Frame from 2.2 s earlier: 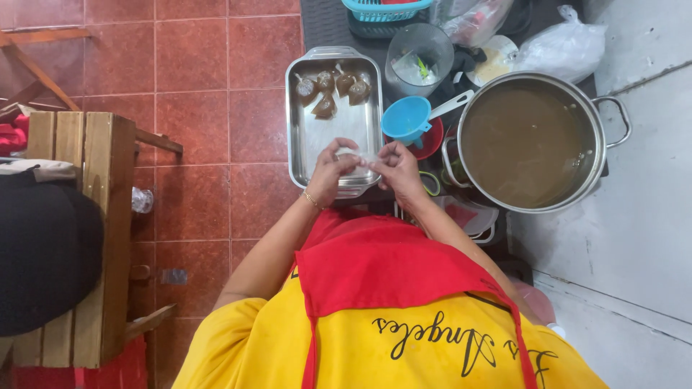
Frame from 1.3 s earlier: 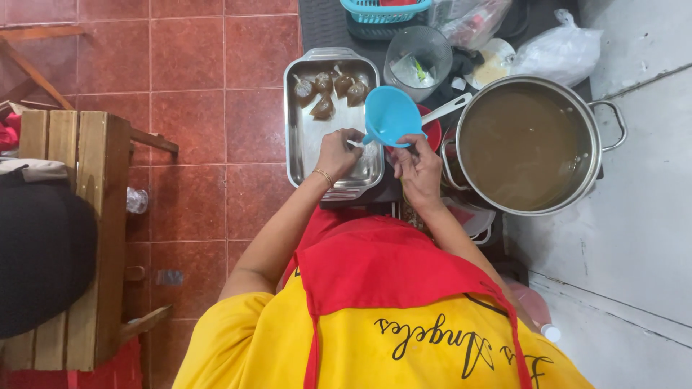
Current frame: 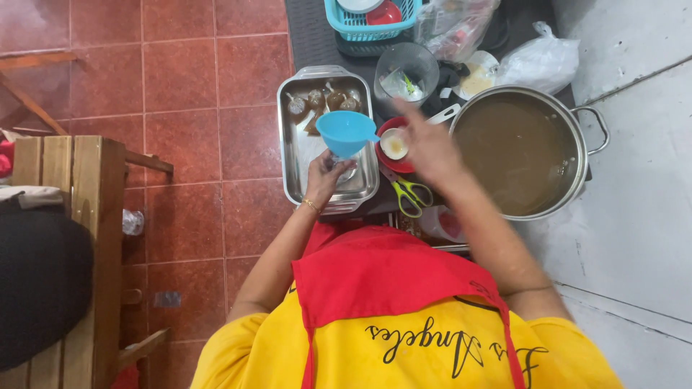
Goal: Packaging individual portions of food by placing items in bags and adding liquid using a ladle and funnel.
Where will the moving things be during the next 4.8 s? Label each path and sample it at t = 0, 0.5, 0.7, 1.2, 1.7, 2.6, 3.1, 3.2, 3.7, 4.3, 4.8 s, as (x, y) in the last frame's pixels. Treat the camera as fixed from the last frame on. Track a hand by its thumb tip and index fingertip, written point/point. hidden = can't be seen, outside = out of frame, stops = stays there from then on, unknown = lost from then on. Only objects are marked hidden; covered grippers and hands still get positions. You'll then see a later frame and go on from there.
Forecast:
blue plastic funnel: (346, 132) (318, 143) (319, 140) (381, 121) (449, 115) (500, 114) (417, 116) (395, 119) (381, 134) (392, 144) (378, 148)
white plastic ladle: (409, 136) (410, 137) (407, 132) (551, 117) (524, 152) (582, 103) (513, 90) (457, 122) (420, 129) stops
small clear plastic bag: (344, 168) (327, 175) (328, 173) (357, 154) (388, 135) hidden hidden hidden hidden (350, 165) (358, 175)
left hand: (355, 164)/(349, 155) (334, 170)/(329, 162) (335, 167)/(329, 158) (367, 153)/(361, 147) (402, 140)/(399, 125) (449, 138)/(450, 129) (395, 139)/(390, 111) (382, 136)/(376, 113) (373, 155)/(367, 140) (360, 165)/(356, 159) (357, 167)/(354, 163)
right hand: (405, 135)/(397, 106) (435, 116)/(439, 108) (424, 105)/(425, 113) (587, 153)/(577, 148) (533, 166)/(530, 175) (586, 159)/(590, 163) (546, 107)/(546, 113) (479, 121)/(488, 124) (395, 174)/(386, 82) (404, 162)/(387, 117) (360, 163)/(358, 164)

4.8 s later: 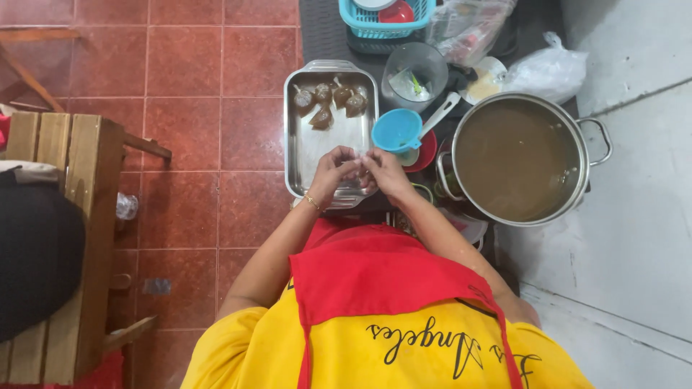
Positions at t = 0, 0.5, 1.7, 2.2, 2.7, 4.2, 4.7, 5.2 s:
small clear plastic bag: (360, 171) (353, 175) (360, 158) (366, 161) (353, 153) (365, 136) (373, 153) (372, 166)
left hand: (360, 163)/(357, 158) (348, 166)/(348, 162) (362, 164)/(362, 171) (367, 166)/(363, 172) (345, 160)/(339, 172) (372, 127)/(368, 128) (375, 156)/(372, 148) (376, 159)/(376, 150)
right hand: (363, 158)/(361, 159) (360, 168)/(361, 168) (379, 131)/(378, 122) (373, 155)/(371, 143) (470, 94)/(483, 82) (370, 150)/(369, 153) (377, 148)/(381, 161) (378, 148)/(377, 136)

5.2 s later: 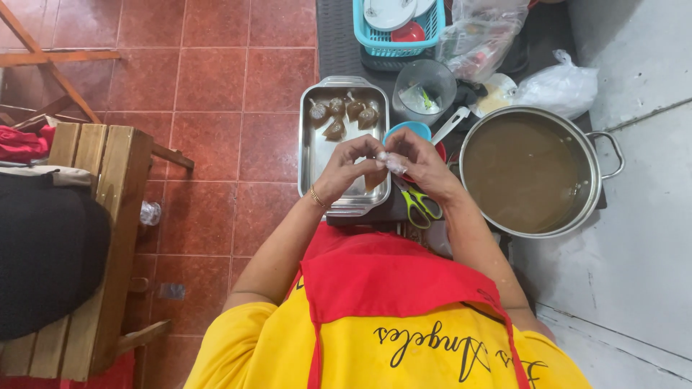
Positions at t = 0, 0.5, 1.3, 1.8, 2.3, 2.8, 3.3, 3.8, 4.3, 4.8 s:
green-handled scissors: (414, 200) (414, 200) (414, 200) (414, 200) (414, 200) (414, 200) (409, 201) (421, 223) (366, 186) (367, 185)
small clear plastic bag: (378, 172) (374, 162) (373, 180) (378, 170) (378, 165) (371, 172) (350, 183) (344, 175) stops
left hand: (383, 165)/(383, 157) (384, 151)/(378, 150) (382, 174)/(378, 166) (385, 166)/(379, 159) (379, 164)/(384, 155) (379, 167)/(377, 174) (350, 166)/(351, 166) (340, 159)/(340, 155) stops
right hand: (385, 155)/(384, 144) (381, 160)/(380, 161) (389, 160)/(390, 158) (380, 149)/(381, 157) (375, 141)/(377, 148) (375, 147)/(375, 164) (424, 210)/(418, 193) (428, 247)/(433, 228) (378, 202)/(387, 185) (378, 203)/(384, 187)

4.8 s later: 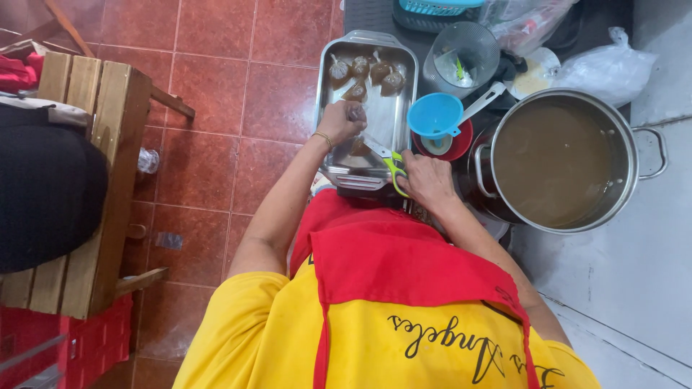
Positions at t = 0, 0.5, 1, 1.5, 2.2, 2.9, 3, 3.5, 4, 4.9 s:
green-handled scissors: (390, 160) (391, 159) (389, 157) (421, 180) (428, 178) (442, 185) stops
small clear plastic bag: (358, 145) (354, 142) (354, 141) (357, 133) (373, 81) (376, 73) stops
left hand: (364, 125)/(365, 121) (364, 124)/(366, 120) (365, 125)/(365, 120) (323, 111)/(335, 120) (362, 79)/(361, 80) (415, 202)/(410, 202) (420, 205)/(415, 205) (378, 133)/(385, 127) (450, 54)/(464, 55) (469, 39)/(468, 42)
right hand: (398, 179)/(407, 163) (399, 178)/(407, 159) (397, 176)/(406, 160) (416, 201)/(427, 188) (437, 200)/(439, 179) (422, 197)/(423, 185) (434, 201)/(433, 196) (500, 232)/(498, 228) (474, 235)/(480, 224) (478, 252)/(476, 244)

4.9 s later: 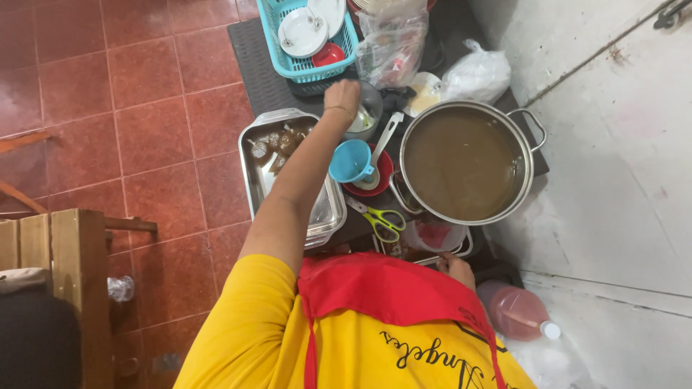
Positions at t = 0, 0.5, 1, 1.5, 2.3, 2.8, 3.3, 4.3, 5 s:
small clear plastic bag: hidden (330, 160) (323, 240) (328, 238) (316, 232) (310, 199) (318, 226) (321, 208) (331, 211)
left hand: (351, 92)/(352, 94) (346, 143)/(340, 132) (328, 224)/(325, 214) (329, 223)/(331, 215) (297, 236)/(303, 227) (271, 185)/(276, 196) (316, 202)/(319, 212) (318, 214)/(310, 197) (329, 216)/(331, 212)
right hand: (441, 263)/(438, 256) (424, 241)/(413, 236) (347, 197)/(340, 204) (359, 196)/(352, 174) (350, 200)/(349, 203) (359, 185)/(356, 191) (311, 217)/(320, 218) (326, 217)/(334, 200) (338, 214)/(337, 209)

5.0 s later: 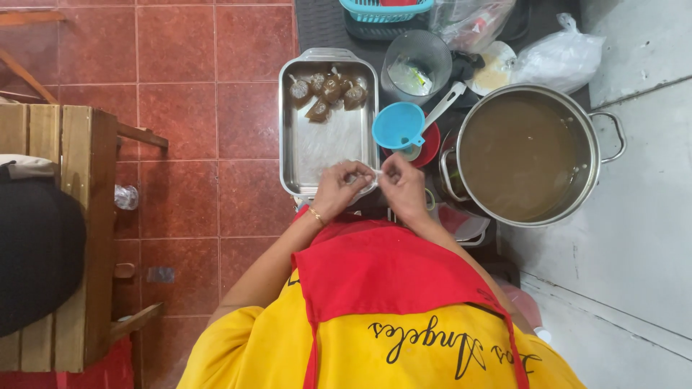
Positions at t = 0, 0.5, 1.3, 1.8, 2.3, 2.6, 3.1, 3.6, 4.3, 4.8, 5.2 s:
blue plastic funnel: (399, 126) (405, 126) (388, 140) (382, 134) (305, 118) (266, 129) (272, 133) (311, 129) (420, 130) (469, 131) (479, 124)
white plastic ladle: (435, 113) (435, 113) (435, 113) (435, 113) (435, 113) (435, 113) (424, 129) (430, 124) (542, 166) (606, 162) (626, 157)
small clear plastic bag: (375, 173) (351, 151) (354, 149) (364, 164) (311, 153) (279, 160) (284, 163) (321, 157) (382, 147) (427, 142) hidden
left hand: (373, 179)/(375, 174) (356, 156)/(359, 148) (374, 157)/(371, 136) (379, 167)/(365, 163) (331, 148)/(329, 137) (294, 156)/(289, 142) (301, 155)/(292, 144) (313, 157)/(306, 151) (397, 149)/(393, 137) (435, 150)/(431, 139) (453, 144)/(455, 136)
right hand: (381, 178)/(382, 172) (412, 159)/(410, 145) (390, 172)/(394, 166) (380, 164)/(389, 156) (463, 92)/(461, 89) (439, 107)/(450, 90) (433, 110)/(436, 103) (447, 111)/(446, 110) (547, 186)/(543, 182) (615, 182)/(606, 179) (599, 180)/(596, 171)

